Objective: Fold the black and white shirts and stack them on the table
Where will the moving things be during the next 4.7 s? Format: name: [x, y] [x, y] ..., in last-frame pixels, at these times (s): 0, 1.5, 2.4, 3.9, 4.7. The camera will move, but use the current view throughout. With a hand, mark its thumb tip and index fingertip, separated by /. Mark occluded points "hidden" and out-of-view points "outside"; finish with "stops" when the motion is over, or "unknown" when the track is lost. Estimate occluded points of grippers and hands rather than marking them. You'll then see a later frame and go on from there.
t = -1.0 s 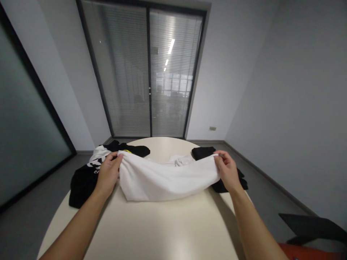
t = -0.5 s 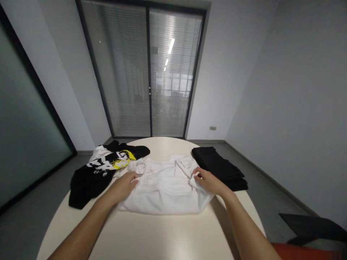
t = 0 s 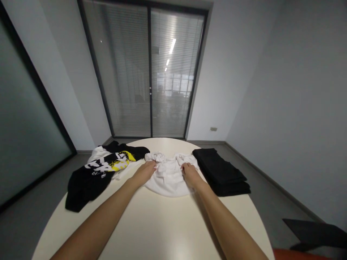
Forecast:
white shirt: [169, 176] [164, 166] [159, 191] [165, 207] [161, 206]
left hand: [155, 169]/[156, 169] [108, 166]/[107, 166] [127, 203]/[123, 210] [161, 194]/[159, 180] [151, 172]/[147, 167]
right hand: [184, 170]/[181, 169] [221, 163]/[221, 162] [199, 225]/[195, 219] [179, 177]/[179, 176] [173, 175]/[177, 173]

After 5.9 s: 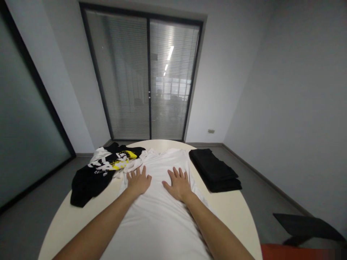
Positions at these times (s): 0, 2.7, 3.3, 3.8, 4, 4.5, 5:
white shirt: [159, 199] [167, 195] [167, 199] [168, 207] [167, 207] [168, 211] [161, 194]
left hand: [148, 175]/[144, 167] [167, 175]/[165, 166] [174, 184]/[173, 172] [178, 192]/[179, 179] [177, 194]/[178, 181] [178, 200]/[180, 186] [188, 231]/[194, 219]
right hand: [163, 183]/[169, 171] [195, 150]/[197, 145] [198, 148]/[200, 145] [193, 177]/[194, 174] [193, 173]/[194, 168] [194, 176]/[197, 170] [183, 169]/[183, 167]

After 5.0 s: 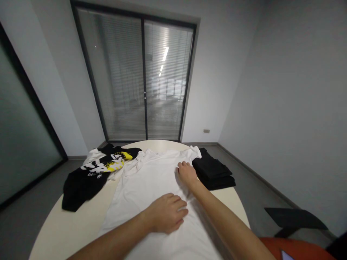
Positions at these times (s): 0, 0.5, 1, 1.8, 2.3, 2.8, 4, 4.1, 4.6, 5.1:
white shirt: [157, 194] [155, 196] [164, 200] [160, 189] [162, 187] [164, 189] [154, 181] [154, 179] [161, 189] [161, 190]
left hand: [184, 229]/[190, 217] [188, 256]/[205, 251] [167, 187]/[167, 177] [157, 171]/[155, 163] [158, 171]/[157, 163] [158, 171]/[157, 163] [189, 165]/[190, 157] [188, 164]/[189, 159] [164, 165]/[163, 159] [156, 166]/[155, 159]
right hand: [179, 168]/[179, 167] [170, 171]/[173, 164] [173, 171]/[172, 169] [165, 155]/[169, 153] [176, 149]/[177, 146] [195, 149]/[196, 149] [191, 150]/[187, 141] [189, 151]/[185, 141] [178, 160]/[174, 147] [171, 158]/[171, 153]

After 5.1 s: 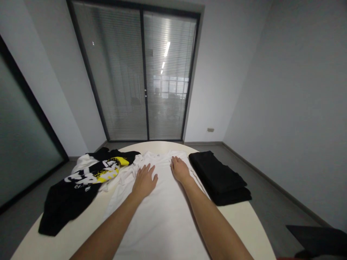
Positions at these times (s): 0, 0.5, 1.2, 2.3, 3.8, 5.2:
left hand: [155, 175]/[154, 166] [157, 179]/[156, 168] [156, 183]/[154, 171] unknown
right hand: [172, 164]/[172, 158] [171, 169]/[177, 161] [169, 171]/[177, 164] [165, 160]/[168, 159] [167, 158]/[169, 155] [168, 167]/[172, 161]

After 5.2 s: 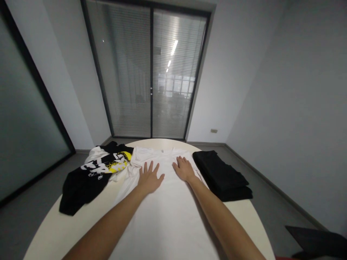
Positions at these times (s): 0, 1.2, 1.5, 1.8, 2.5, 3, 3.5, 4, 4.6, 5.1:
white shirt: [164, 199] [156, 201] [155, 200] [154, 199] [152, 198] [147, 198] [147, 199] [150, 200] [153, 202] [152, 203]
left hand: [163, 174]/[158, 164] [188, 227]/[190, 203] [187, 226]/[190, 204] [184, 215]/[186, 201] [175, 202]/[178, 193] [169, 202]/[174, 194] [168, 202]/[173, 195] [175, 210]/[186, 204] [182, 243]/[192, 242] outside
right hand: [174, 163]/[177, 158] [195, 171]/[194, 167] [196, 168]/[194, 166] [193, 166]/[193, 164] [189, 163]/[184, 158] [176, 169]/[173, 165] [168, 170]/[169, 164] [178, 176]/[169, 170] [181, 184]/[170, 180] [182, 184]/[171, 182]

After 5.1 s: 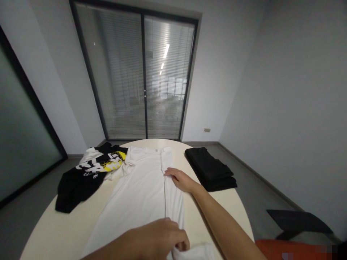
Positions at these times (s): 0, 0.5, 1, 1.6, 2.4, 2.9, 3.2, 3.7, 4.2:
white shirt: [146, 195] [147, 196] [147, 196] [144, 194] [146, 195] [148, 194] [149, 192] [153, 192] [155, 192]
right hand: [174, 177]/[164, 176] [173, 174]/[168, 170] [173, 171]/[172, 167] [161, 168]/[164, 170] [164, 170]/[161, 167] [170, 171]/[166, 168] [164, 184]/[170, 183] [183, 173]/[180, 173] [186, 186]/[184, 173]

